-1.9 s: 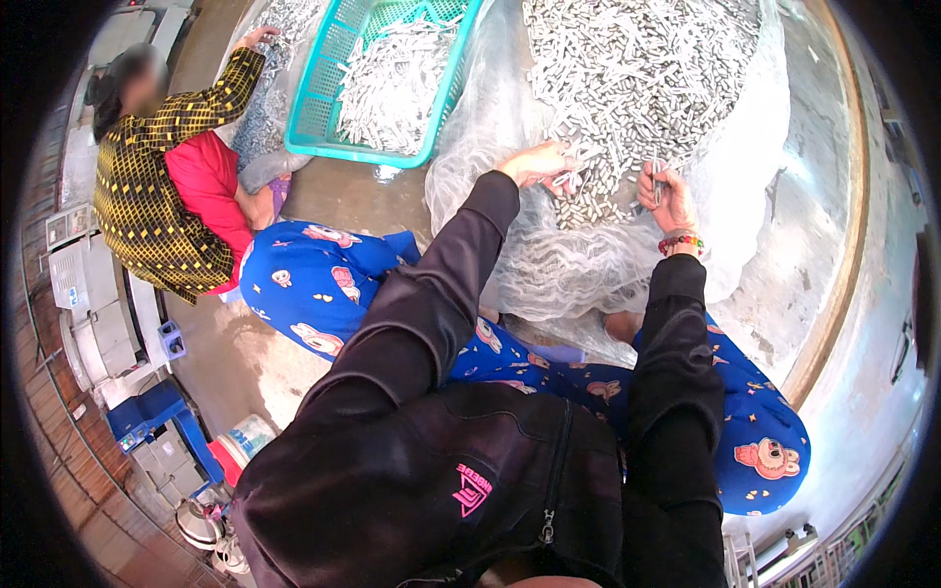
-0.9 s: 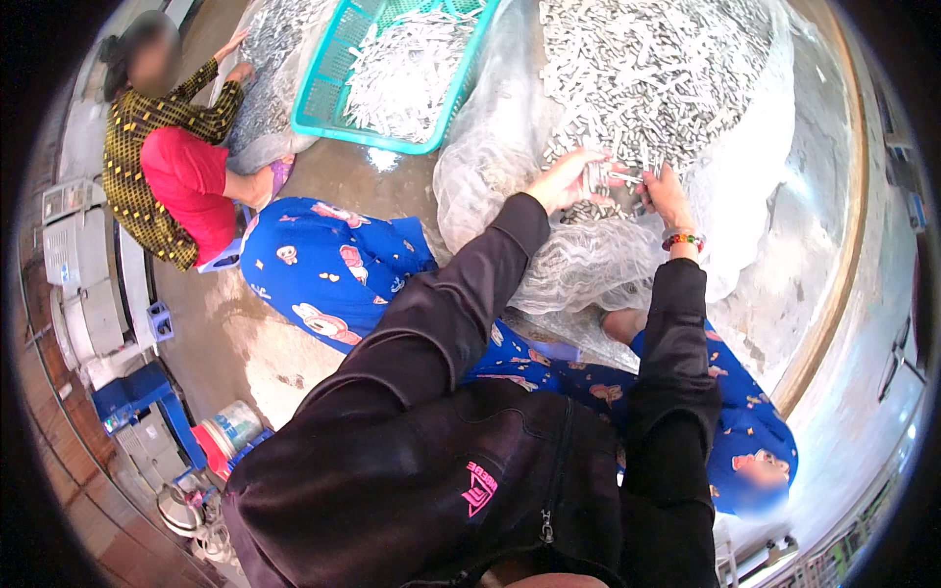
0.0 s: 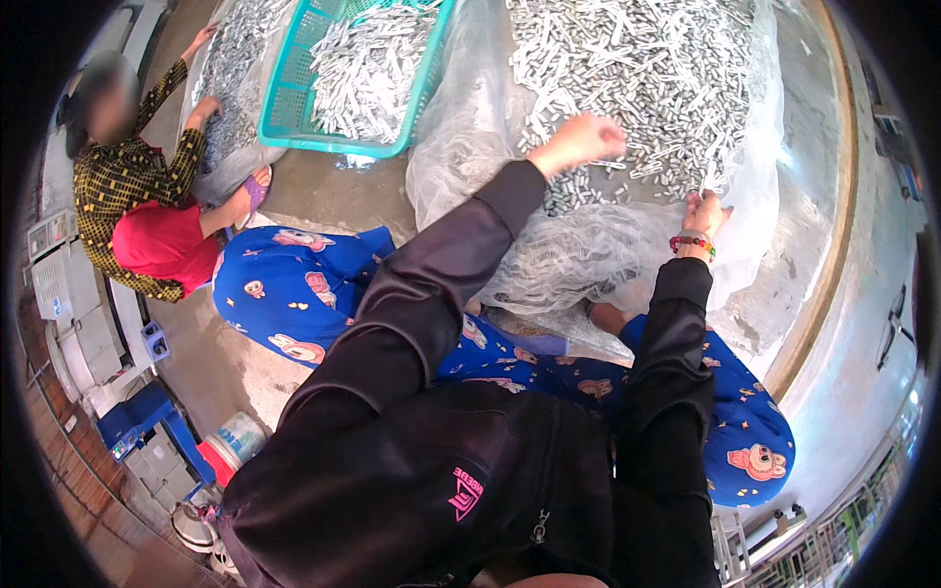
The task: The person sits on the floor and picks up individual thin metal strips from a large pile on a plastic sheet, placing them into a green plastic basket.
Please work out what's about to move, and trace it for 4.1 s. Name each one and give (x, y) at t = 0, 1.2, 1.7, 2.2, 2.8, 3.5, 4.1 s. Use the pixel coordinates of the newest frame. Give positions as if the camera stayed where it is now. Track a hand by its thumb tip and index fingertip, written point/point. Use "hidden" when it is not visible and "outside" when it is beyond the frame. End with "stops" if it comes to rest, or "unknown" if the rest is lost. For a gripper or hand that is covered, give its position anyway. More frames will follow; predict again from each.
bunch of thin metal strips: (609, 140) (549, 133) (535, 119) (551, 123) (549, 132) (545, 119) (540, 119)
left hand: (622, 154)/(619, 138) (558, 143)/(555, 136) (546, 129)/(524, 112) (561, 129)/(550, 124) (562, 156)/(550, 139) (548, 132)/(542, 126) (541, 133)/(529, 124)
right hand: (705, 191)/(726, 200) (575, 160)/(588, 144) (610, 155)/(618, 137) (593, 171)/(602, 155) (576, 179)/(595, 164) (614, 159)/(608, 159) (589, 171)/(590, 172)

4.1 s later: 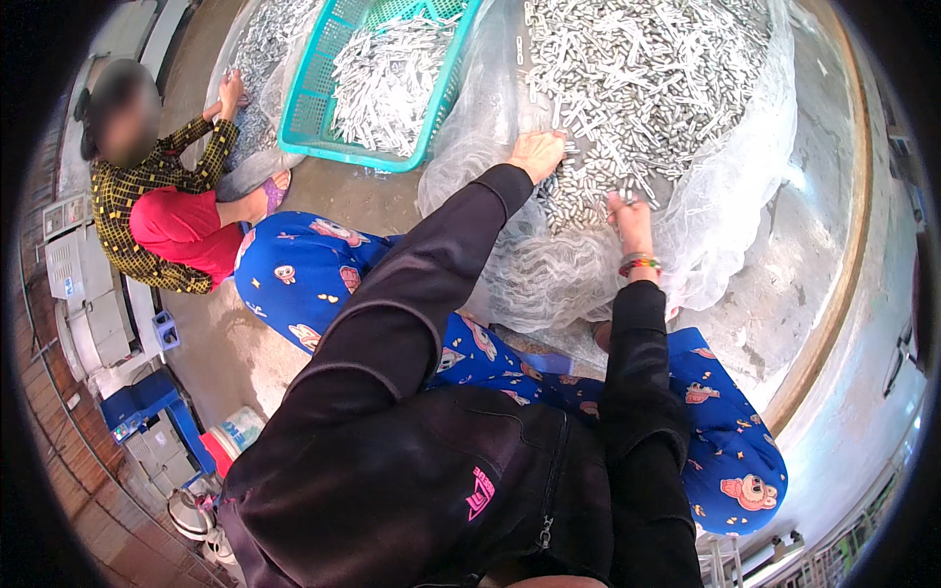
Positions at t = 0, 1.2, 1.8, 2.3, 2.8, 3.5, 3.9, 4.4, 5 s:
bunch of thin metal strips: (563, 141) (505, 98) hidden hidden hidden hidden hidden hidden hidden
left hand: (564, 155)/(553, 145) (467, 70)/(497, 65) (594, 196)/(603, 190) (599, 193)/(591, 184) (573, 167)/(569, 160) (542, 151)/(528, 145) (555, 145)/(540, 143) (540, 192)/(524, 185) (562, 155)/(552, 145)
right hand: (609, 195)/(610, 196) (610, 125)/(624, 100) (591, 222)/(611, 206) (592, 232)/(611, 224) (637, 207)/(632, 209) (601, 185)/(634, 184) (592, 180)/(601, 191) (583, 170)/(598, 176) (621, 159)/(624, 165)

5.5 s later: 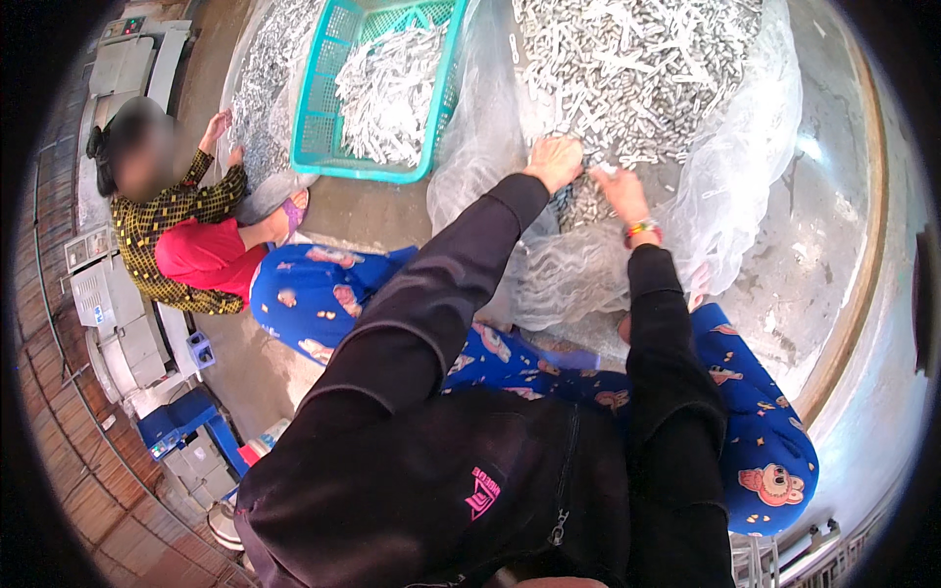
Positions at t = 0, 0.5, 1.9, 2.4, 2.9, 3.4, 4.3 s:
bunch of thin metal strips: (585, 159) (618, 163) (610, 197) (480, 68) hidden hidden hidden
left hand: (574, 164)/(565, 154) (625, 176)/(615, 174) (627, 165)/(638, 175) (418, 88)/(458, 50) (577, 82)/(599, 82) (661, 193)/(661, 181) (591, 153)/(590, 138)
right hand: (591, 171)/(609, 180) (664, 171)/(661, 184) (674, 208)/(684, 200) (675, 125)/(666, 120) (769, 180)/(767, 177) (768, 140)/(779, 150) (641, 164)/(639, 141)

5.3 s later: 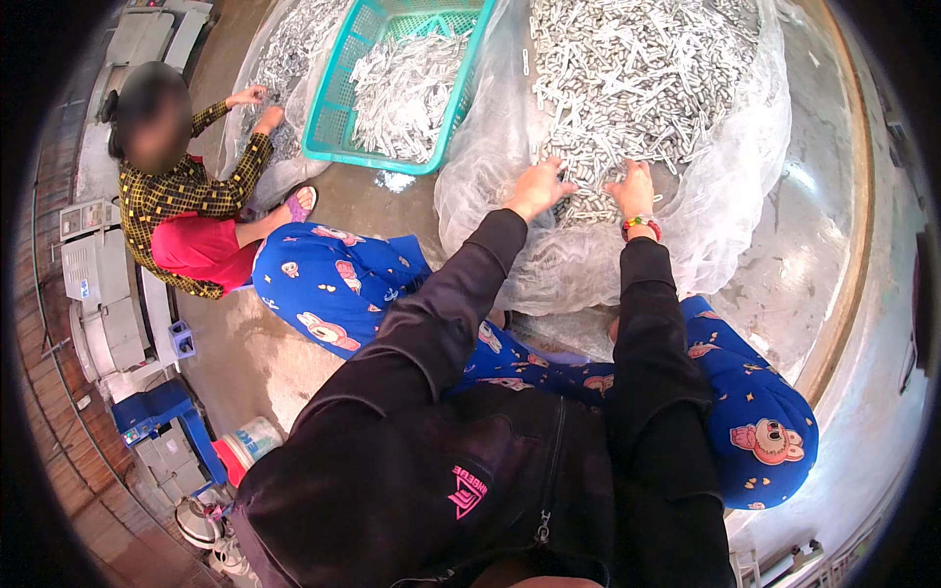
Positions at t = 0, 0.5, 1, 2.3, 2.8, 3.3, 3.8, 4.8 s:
bunch of thin metal strips: hidden hidden hidden (586, 153) (578, 218) (576, 157) (586, 165) (557, 145)
small bunch of thin metal strips: hidden hidden (624, 188) (636, 208) (634, 203) (643, 198) (641, 192) (637, 181)
left hand: (578, 186)/(562, 171) (574, 150)/(560, 153) (585, 170)/(567, 164) (590, 167)/(586, 153) (574, 222)/(557, 214) (585, 146)/(586, 152) (593, 181)/(581, 163) (566, 157)/(557, 157)
right hand: (617, 180)/(627, 160) (632, 169)/(645, 171) (613, 193)/(626, 191) (636, 184)/(632, 189) (602, 214)/(610, 207) (627, 197)/(639, 193) (602, 240)/(616, 228) (630, 184)/(644, 189)

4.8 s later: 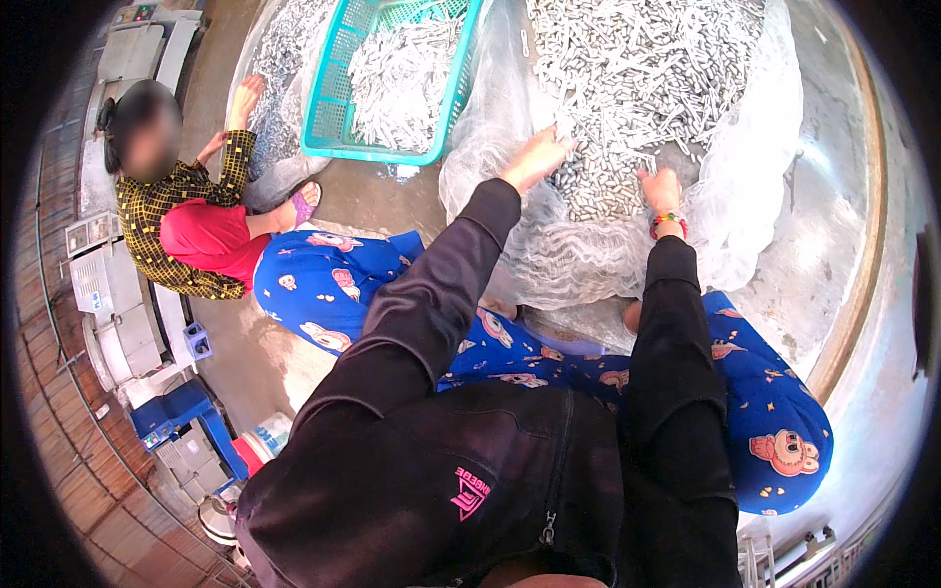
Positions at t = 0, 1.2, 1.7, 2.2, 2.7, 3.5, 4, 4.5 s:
bunch of thin metal strips: (563, 129) (580, 130) (577, 147) (587, 148) (396, 96) hidden hidden hidden
small bunch of thin metal strips: (647, 165) (658, 148) (612, 144) hidden hidden hidden hidden hidden
left hand: (572, 142)/(563, 143) (590, 130)/(572, 135) (582, 134)/(583, 138) (567, 123)/(596, 125) (433, 53)/(483, 48) (612, 143)/(597, 115) (607, 135)/(603, 131) (581, 108)/(588, 126)
right hand: (641, 167)/(655, 172) (645, 146)/(649, 153) (604, 148)/(624, 146) (595, 142)/(616, 125) (678, 132)/(685, 130) (599, 154)/(619, 129) (636, 147)/(627, 136) (626, 166)/(641, 138)

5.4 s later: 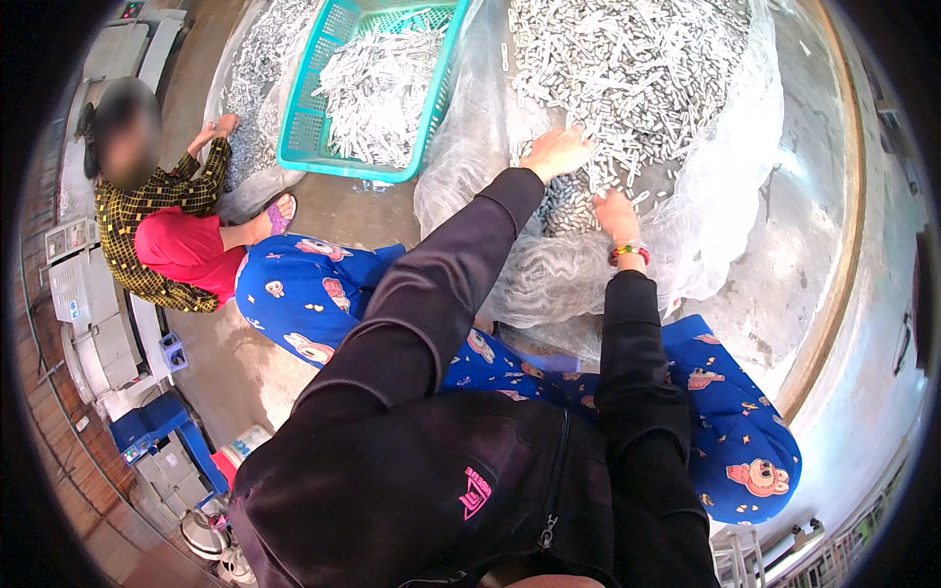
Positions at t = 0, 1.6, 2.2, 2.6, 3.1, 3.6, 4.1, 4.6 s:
bunch of thin metal strips: (582, 140) (550, 134) (523, 147) (557, 107) (592, 131) (581, 128) (568, 124) (597, 140)
left hand: (584, 145)/(579, 142) (562, 117)/(577, 123) (533, 158)/(515, 156) (568, 114)/(553, 110) (602, 141)/(593, 145) (582, 172)/(578, 171) (582, 111)/(588, 120) (604, 153)/(592, 137)
right hand: (598, 197)/(612, 197) (654, 203)/(669, 201) (638, 182)/(664, 186) (586, 189)/(605, 182) (657, 188)/(667, 189) (628, 181)/(641, 177) (611, 178)/(616, 178) (648, 174)/(642, 180)

